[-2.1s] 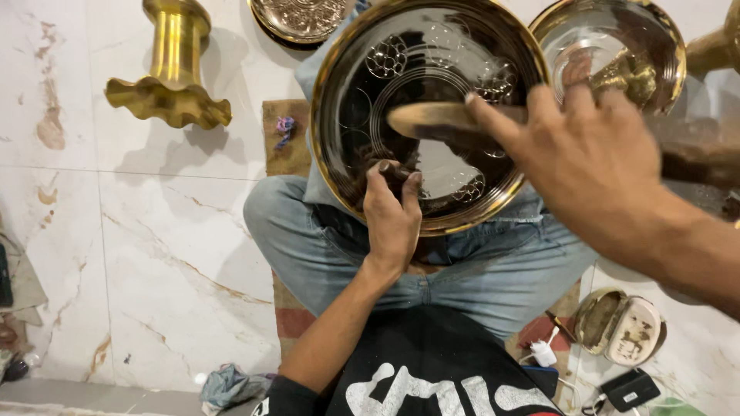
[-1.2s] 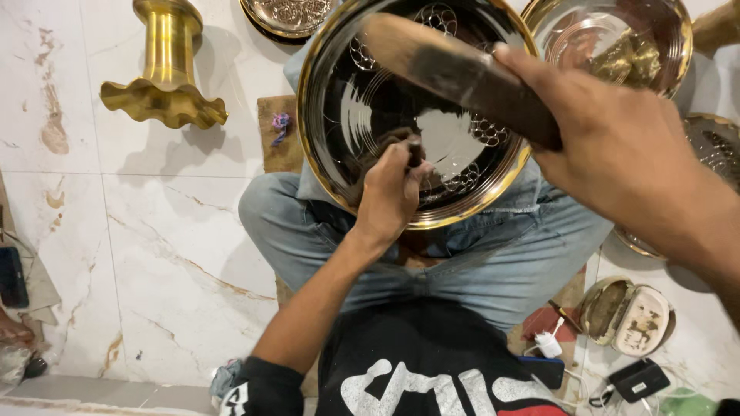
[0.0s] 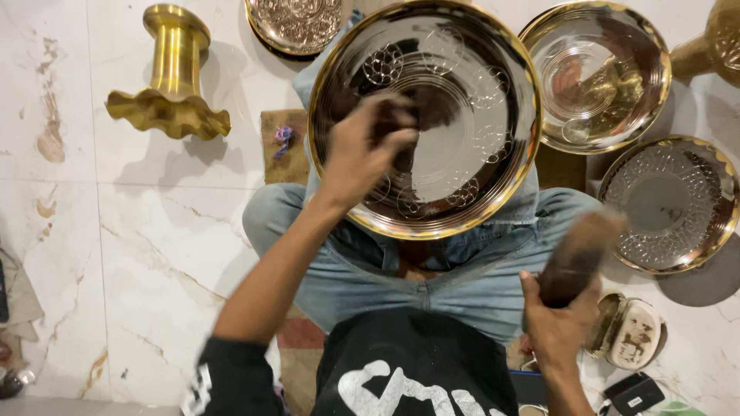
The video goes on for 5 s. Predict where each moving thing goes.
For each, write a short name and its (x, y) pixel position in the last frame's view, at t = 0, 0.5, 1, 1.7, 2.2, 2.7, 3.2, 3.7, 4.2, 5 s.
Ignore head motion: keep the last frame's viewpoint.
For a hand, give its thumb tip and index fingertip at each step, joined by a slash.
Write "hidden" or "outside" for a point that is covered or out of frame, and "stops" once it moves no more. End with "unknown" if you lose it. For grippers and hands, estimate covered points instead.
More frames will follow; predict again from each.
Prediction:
wooden mallet stick: (569, 272) (620, 238) (649, 169) (583, 188) (568, 242) (565, 187) (543, 135) (536, 143) (562, 136) (594, 229)
small metal chisel: (395, 116) (404, 138) (458, 149) (448, 154) (458, 144) (461, 159) (402, 161) (395, 163) (433, 154) (461, 155)
left hand: (410, 136)/(404, 109) (428, 155)/(418, 121) (461, 172)/(480, 133) (458, 171)/(474, 136) (454, 173)/(482, 138) (450, 176)/(483, 143) (419, 170)/(405, 152) (414, 168)/(399, 162) (441, 170)/(439, 146) (456, 177)/(480, 143)
right hand: (525, 273)/(582, 260) (545, 252)/(582, 227) (570, 203)/(656, 163) (560, 196)/(588, 127) (529, 263)/(584, 222) (550, 212)/(602, 147) (541, 142)/(462, 77) (530, 156)/(471, 84) (558, 175)/(556, 95) (537, 248)/(604, 215)

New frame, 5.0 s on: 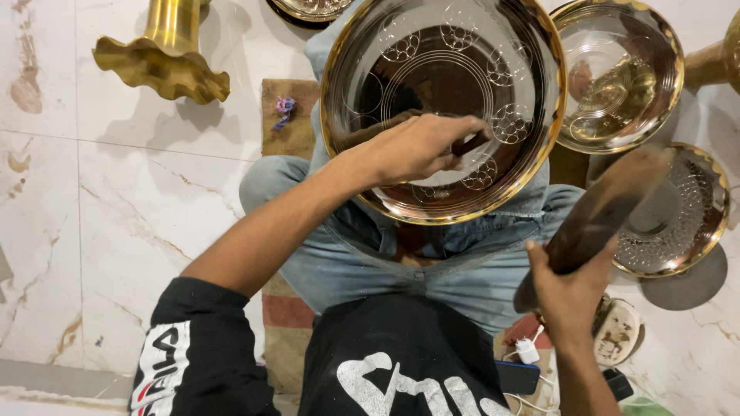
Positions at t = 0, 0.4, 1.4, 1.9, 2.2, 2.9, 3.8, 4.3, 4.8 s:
wooden mallet stick: (590, 229) (572, 206) (541, 131) (543, 119) (574, 167) (573, 223) (558, 111) (557, 148) (545, 175)
small metal chisel: (468, 143) (471, 153) (389, 162) (416, 150) (447, 153) (447, 140) (422, 144) (385, 170) (254, 157)
left hand: (461, 165)/(489, 132) (451, 165)/(493, 140) (411, 161)/(393, 156) (428, 161)/(421, 135) (438, 168)/(456, 140) (452, 164)/(463, 116) (428, 162)/(427, 131) (403, 167)/(380, 148) (282, 149)/(266, 147)
right hand: (532, 244)/(601, 215) (551, 215)/(619, 178) (509, 140)/(444, 93) (548, 166)/(516, 89) (567, 186)/(576, 111) (536, 248)/(599, 203) (557, 165)/(562, 112) (489, 148)/(404, 100) (524, 205)/(546, 126)

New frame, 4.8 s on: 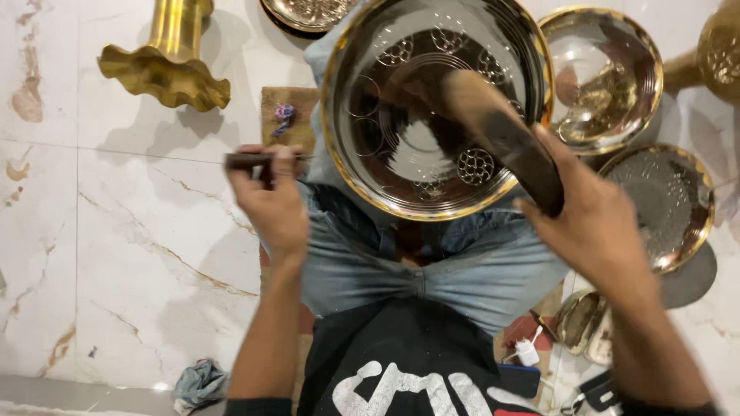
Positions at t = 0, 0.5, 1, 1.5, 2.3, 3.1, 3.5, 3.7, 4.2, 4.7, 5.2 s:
wooden mallet stick: (538, 173) (560, 230) (547, 260) (533, 256) (528, 248) (524, 131) (524, 128) (543, 142) (600, 187) (553, 237) (559, 217)
small metal chisel: (254, 161) (285, 153) (288, 167) (295, 168) (367, 156) (366, 180) (383, 169) (400, 166) (436, 169) (459, 194) (410, 155)
left hand: (282, 152)/(266, 151) (307, 137)/(291, 135) (314, 156)/(297, 155) (319, 163)/(304, 162) (389, 160)/(372, 149) (388, 177)/(375, 176) (402, 172)/(391, 166) (411, 171)/(404, 148) (429, 186)/(441, 161) (440, 207)/(469, 190) (426, 166)/(416, 128)
right hand: (518, 203)/(536, 127) (544, 237)/(512, 183) (506, 267)/(558, 239) (499, 258)/(547, 235) (498, 251)/(540, 226) (487, 141)/(404, 99) (507, 140)/(441, 82) (535, 155)/(494, 88) (551, 199)/(600, 176) (511, 254)/(555, 225) (518, 241)/(580, 192)

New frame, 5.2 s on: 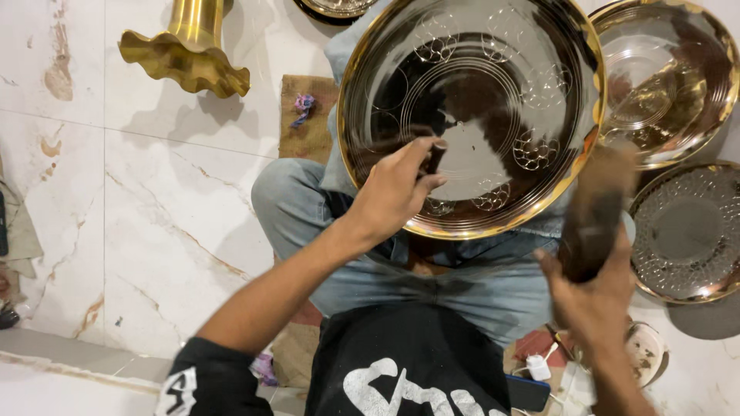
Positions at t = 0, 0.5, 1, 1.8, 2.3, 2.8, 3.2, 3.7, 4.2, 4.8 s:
wooden mallet stick: (590, 237) (566, 135) (567, 150) (574, 260) (545, 305) (600, 297) (601, 250) (567, 111) (599, 172) (579, 289)
small metal chisel: (431, 159) (426, 156) (397, 177) (393, 168) (502, 219) (502, 219) (430, 154) (414, 189) (441, 187) (501, 222)
left hand: (447, 172)/(440, 131) (423, 173)/(435, 138) (414, 176)/(400, 167) (427, 173)/(408, 156) (477, 228)/(524, 219) (479, 229)/(522, 217) (454, 170)/(443, 148) (438, 191)/(420, 178) (453, 188)/(452, 168) (480, 236)/(506, 219)
right hand: (541, 256)/(618, 213) (555, 171)/(563, 79) (543, 166)/(443, 110) (520, 269)/(552, 258) (512, 312)/(578, 277) (548, 296)/(592, 287) (573, 271)/(624, 199) (526, 140)/(545, 18) (613, 187)/(552, 138) (546, 291)/(591, 280)

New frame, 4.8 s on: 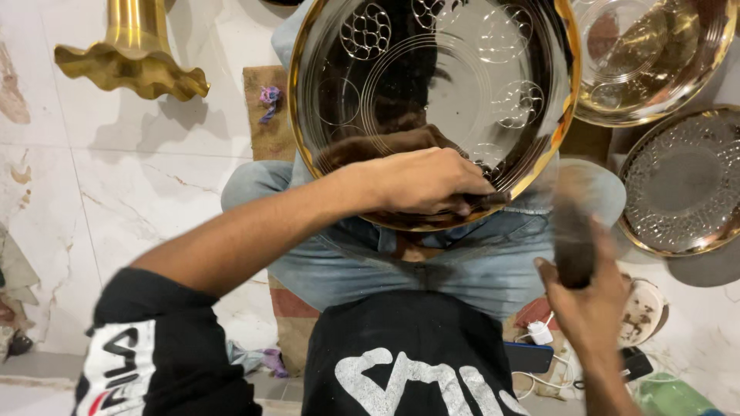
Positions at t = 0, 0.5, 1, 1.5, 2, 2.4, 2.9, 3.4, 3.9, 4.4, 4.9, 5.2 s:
wooden mallet stick: (575, 254) (563, 274) (581, 252) (605, 165) (587, 110) (575, 131) (634, 197) (564, 259) (549, 187) (585, 244) (579, 211) (588, 128)
small metal chisel: (488, 199) (507, 179) (497, 191) (454, 157) (406, 172) (416, 173) (483, 174) (480, 181) (383, 113) (484, 184) (469, 167) (429, 148)
left hand: (468, 216)/(493, 195) (486, 202)/(522, 171) (477, 205)/(521, 183) (444, 174)/(466, 141) (429, 173)/(404, 154) (434, 172)/(420, 150) (470, 194)/(492, 161) (480, 192)/(508, 168) (410, 139)/(402, 107) (462, 203)/(502, 178) (458, 187)/(485, 152) (428, 171)/(436, 134)
right hand: (542, 260)/(586, 244) (523, 279)/(586, 253) (562, 256)/(612, 236) (598, 206)/(594, 131) (577, 126)/(502, 70) (581, 150)/(492, 83) (588, 225)/(608, 161) (540, 266)/(593, 230) (502, 217)/(569, 183) (545, 271)/(610, 236) (560, 230)/(608, 180) (585, 191)/(576, 112)

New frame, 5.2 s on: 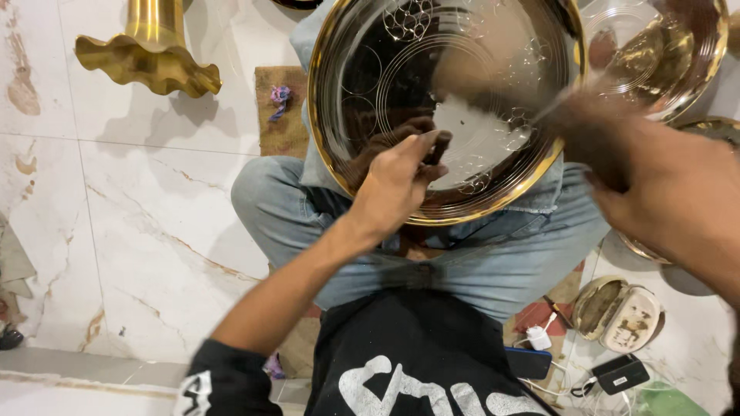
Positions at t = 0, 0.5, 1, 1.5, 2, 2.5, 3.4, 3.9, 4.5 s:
wooden mallet stick: (590, 133) (582, 115) (547, 121) (587, 203) (591, 231) (586, 194) (568, 113) (547, 128) (598, 153)
small metal chisel: (436, 149) (399, 167) (415, 157) (475, 170) (487, 164) (473, 150) (400, 163) (404, 159) (463, 146)
left hand: (433, 172)/(443, 135) (419, 167)/(396, 149) (432, 167)/(419, 144) (464, 189)/(482, 164) (473, 183)/(507, 157) (465, 168)/(492, 134) (425, 160)/(400, 150) (428, 159)/(412, 152) (458, 158)/(466, 136)
right hand: (587, 194)/(579, 117) (574, 126)/(507, 81) (570, 165)/(518, 75) (561, 222)/(606, 166) (544, 255)/(613, 217) (578, 203)/(619, 160) (578, 134)/(510, 83) (552, 143)/(479, 84) (584, 172)/(605, 108)

